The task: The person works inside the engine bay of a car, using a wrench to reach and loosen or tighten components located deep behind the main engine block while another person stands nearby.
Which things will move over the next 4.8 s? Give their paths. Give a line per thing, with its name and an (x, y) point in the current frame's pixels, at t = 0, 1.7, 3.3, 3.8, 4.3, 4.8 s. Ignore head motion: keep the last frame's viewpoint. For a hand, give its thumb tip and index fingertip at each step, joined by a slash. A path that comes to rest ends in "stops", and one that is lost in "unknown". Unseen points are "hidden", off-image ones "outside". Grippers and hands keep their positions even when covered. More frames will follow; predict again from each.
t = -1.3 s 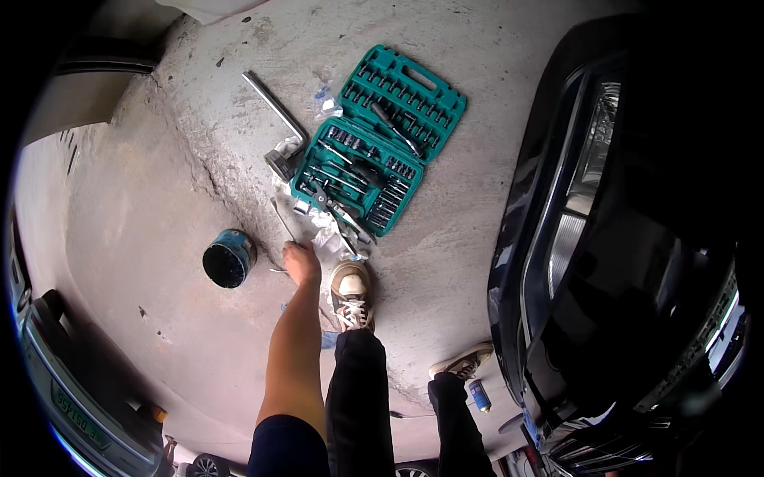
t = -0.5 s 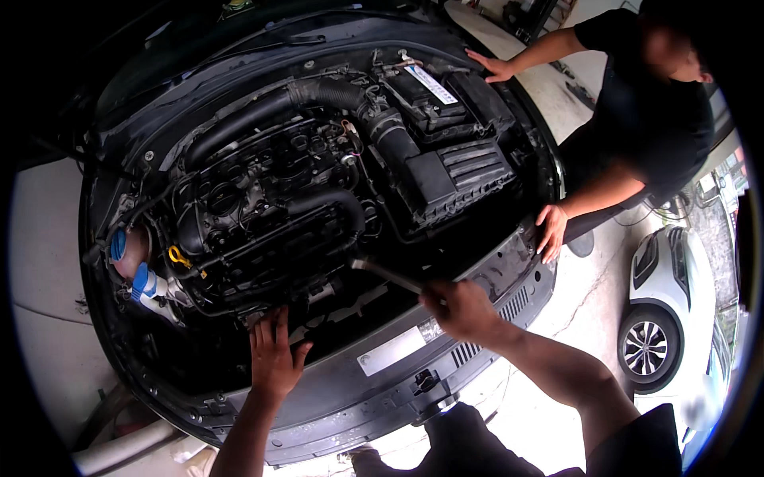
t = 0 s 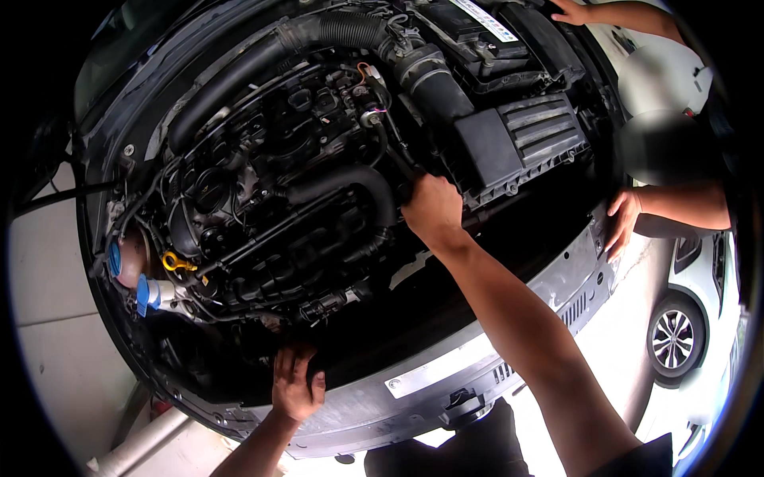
silver open-end wrench: (405, 168) (423, 124) (459, 234) (452, 285) (452, 293) (448, 286)
left hand: (322, 373)/(313, 350) (350, 400)/(335, 377) (359, 374)/(345, 360) (451, 292)/(439, 279) (446, 303)/(436, 294) (442, 295)/(425, 294)
right hand: (411, 202)/(416, 200) (420, 175)/(427, 167) (484, 257)/(498, 252) (464, 296)/(479, 268) (467, 302)/(491, 278) (465, 292)/(492, 271)

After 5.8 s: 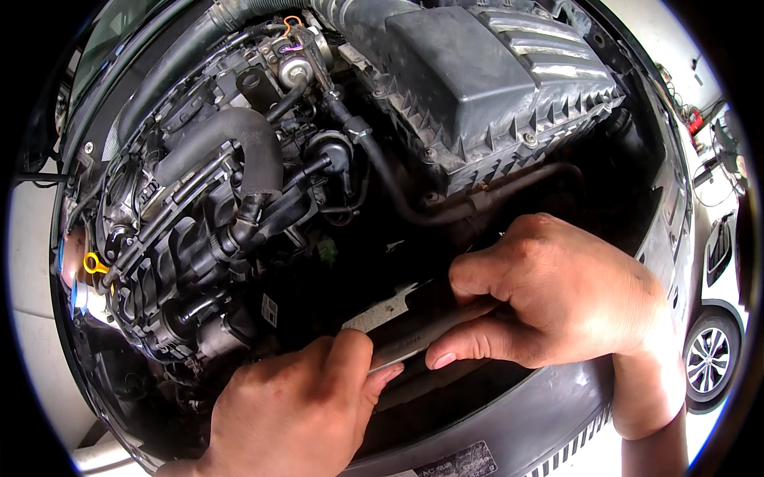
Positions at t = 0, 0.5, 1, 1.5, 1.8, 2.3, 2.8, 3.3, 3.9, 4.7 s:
left hand: (389, 366)/(349, 365) (391, 365)/(350, 363) (400, 377)/(351, 376) (391, 377)/(362, 357) (393, 381)/(364, 374) (388, 382)/(357, 371) (395, 375)/(360, 363) stops

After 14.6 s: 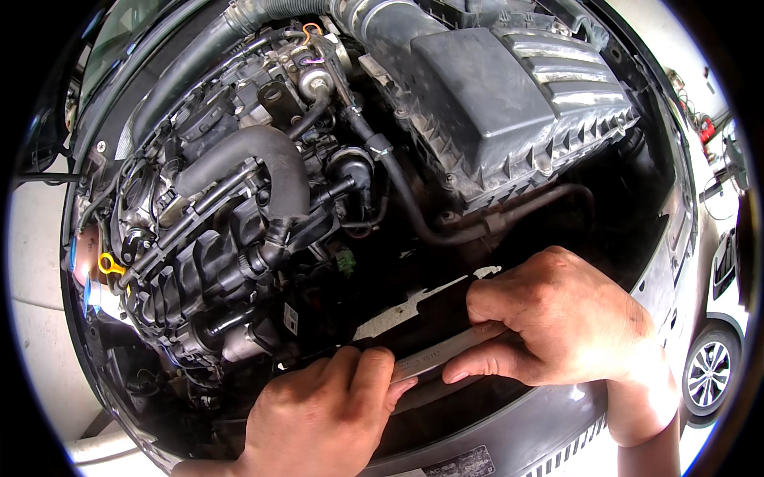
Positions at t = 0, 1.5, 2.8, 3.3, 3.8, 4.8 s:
silver open-end wrench: (424, 359) (424, 348) (374, 154) (362, 138) (359, 132) (364, 147)
right hand: (454, 376)/(509, 332) (457, 366)/(509, 322) (403, 174)/(398, 202) (382, 163)/(386, 176) (375, 173)/(380, 158) (360, 163)/(369, 159)

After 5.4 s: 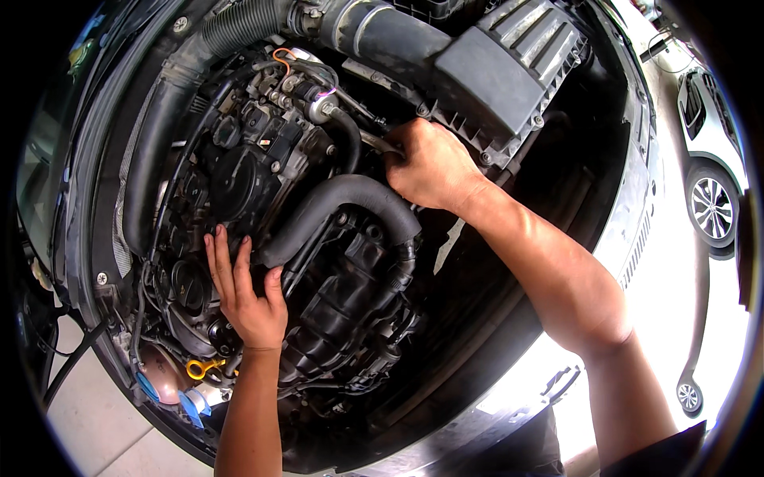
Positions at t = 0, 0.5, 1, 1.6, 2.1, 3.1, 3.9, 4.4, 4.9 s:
silver open-end wrench: (387, 147) (375, 142) (363, 151) (379, 149) (378, 154) (386, 149) (393, 141) (390, 132) (398, 144)
right hand: (394, 167)/(399, 163) (359, 147)/(389, 177) (352, 160)/(372, 173) (386, 158)/(387, 156) (386, 162)/(389, 169) (398, 157)/(394, 158) (416, 176)/(416, 163) (409, 148)/(409, 138) (429, 162)/(411, 140)

